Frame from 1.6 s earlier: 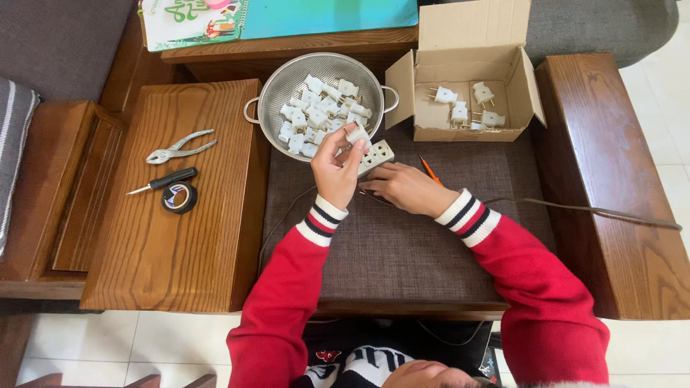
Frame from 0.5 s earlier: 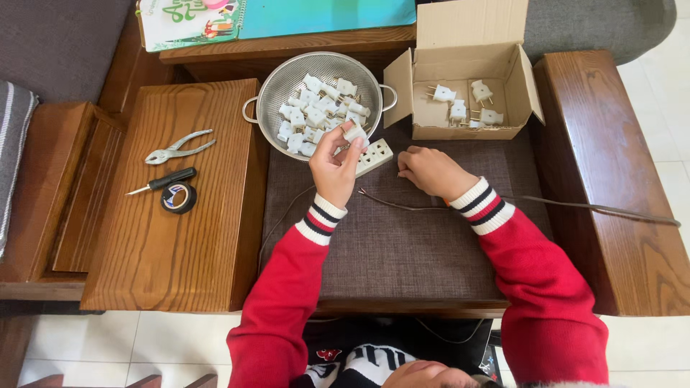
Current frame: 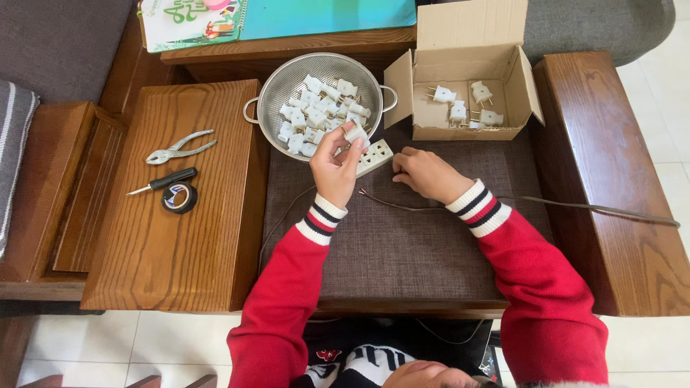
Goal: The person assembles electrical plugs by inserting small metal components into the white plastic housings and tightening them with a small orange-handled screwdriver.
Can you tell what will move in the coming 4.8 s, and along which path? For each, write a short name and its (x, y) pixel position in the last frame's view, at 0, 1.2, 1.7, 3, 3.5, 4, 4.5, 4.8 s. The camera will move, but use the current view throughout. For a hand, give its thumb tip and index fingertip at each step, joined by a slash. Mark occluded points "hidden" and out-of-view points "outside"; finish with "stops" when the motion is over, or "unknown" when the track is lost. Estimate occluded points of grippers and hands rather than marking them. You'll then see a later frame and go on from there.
white two-pin plug: (357, 135) (358, 136) (358, 135) (381, 143) (383, 143) stops
left hand: (360, 140)/(350, 122) (362, 141)/(351, 124) (362, 141)/(351, 123) (380, 154)/(376, 128) (380, 154)/(377, 129) stops
right hand: (396, 178)/(401, 173) (404, 179)/(404, 177) (404, 185)/(407, 183) (390, 152)/(391, 149) (391, 155)/(395, 143) (391, 154)/(395, 141) (390, 154)/(391, 135) (389, 155)/(391, 135)

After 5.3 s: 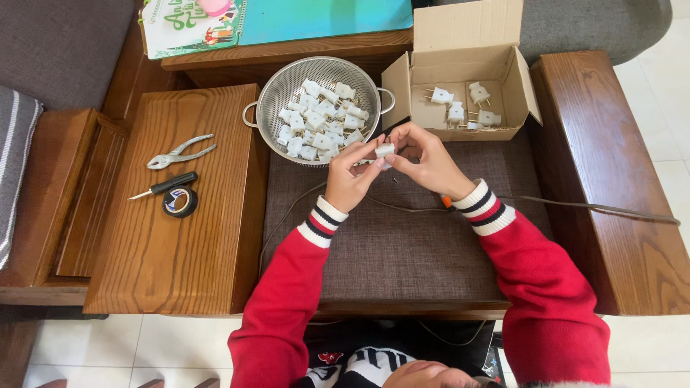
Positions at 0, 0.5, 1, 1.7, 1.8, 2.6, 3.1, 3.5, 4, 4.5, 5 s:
left hand: (381, 159)/(380, 135) (382, 161)/(381, 136) (381, 155)/(374, 130) (380, 156)/(373, 137) (380, 156)/(373, 138) (383, 155)/(374, 138) (380, 157)/(376, 133) (378, 153)/(373, 129) (386, 161)/(384, 142) (384, 159)/(377, 152) (384, 160)/(378, 153)

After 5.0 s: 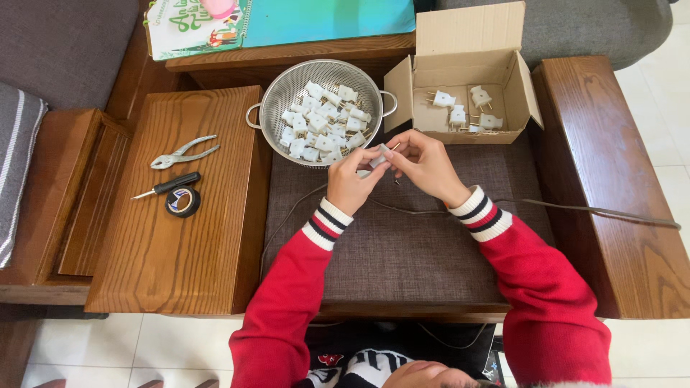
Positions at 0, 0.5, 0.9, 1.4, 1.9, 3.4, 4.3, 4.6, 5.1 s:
white two-pin plug: (379, 155) (378, 153) (366, 139) (369, 141) (376, 145) (385, 154) (357, 139) stops
orange-handled screwdriver: hidden hidden hidden hidden hidden hidden (427, 171) (399, 144) (398, 146)
small metal screw: (397, 182) (397, 182) (395, 172) (392, 159) (389, 145) hidden hidden hidden hidden
left hand: (386, 162)/(380, 155) (388, 162)/(378, 152) (371, 149)/(362, 143) (374, 151)/(365, 144) (372, 150)/(370, 149) (384, 163)/(380, 156) (355, 143)/(352, 143) stops
right hand: (388, 155)/(388, 146) (387, 153)/(386, 142) (395, 185)/(399, 172) (398, 183)/(400, 180) (394, 147)/(392, 147) (388, 160)/(397, 149) (425, 170)/(434, 165) (405, 143)/(393, 139) (401, 149)/(396, 142)

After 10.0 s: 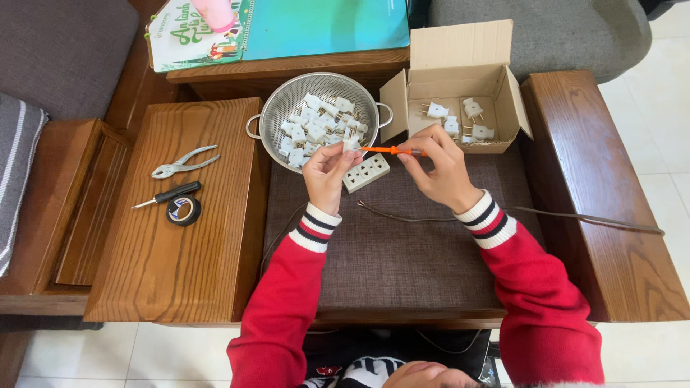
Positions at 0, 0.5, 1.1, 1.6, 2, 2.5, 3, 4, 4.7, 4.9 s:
right hand: (400, 151)/(398, 146) (396, 154)/(395, 146) (396, 157)/(398, 151) (399, 151)/(401, 150) (406, 148)/(408, 159) (405, 148)/(413, 136) (396, 157)/(397, 149) (399, 155)/(397, 145) (396, 161)/(396, 156) (398, 159)/(395, 156)

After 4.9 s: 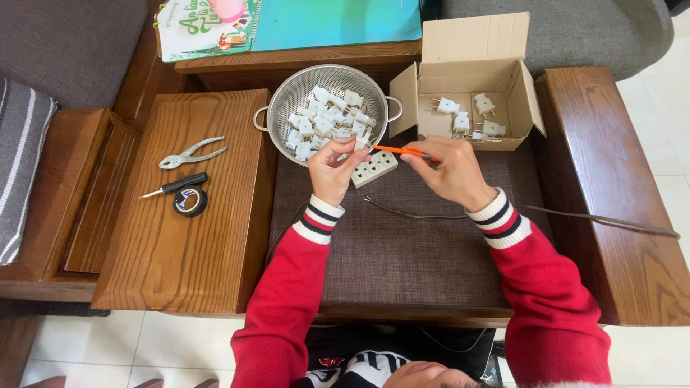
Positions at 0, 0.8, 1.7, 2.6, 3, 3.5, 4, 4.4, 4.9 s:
white two-pin plug: (362, 143) (360, 139) (364, 141) (331, 126) (330, 132) (334, 135) (332, 115) hidden hidden
orange-handled screwdriver: (404, 152) (399, 153) (404, 151) (370, 217) stops
left hand: (366, 151)/(357, 146) (360, 148)/(354, 142) (364, 151)/(359, 146) (325, 130)/(321, 116) (321, 133)/(321, 117) (322, 134)/(326, 117) (331, 123)/(331, 107) (354, 119)/(359, 112) (401, 164)/(403, 153)
right hand: (407, 154)/(404, 152) (403, 156)/(401, 150) (409, 156)/(401, 153) (373, 222)/(374, 218) (373, 203)/(366, 199) (376, 206)/(373, 202) (390, 207)/(374, 197) (394, 176)/(379, 167) (398, 154)/(394, 134)

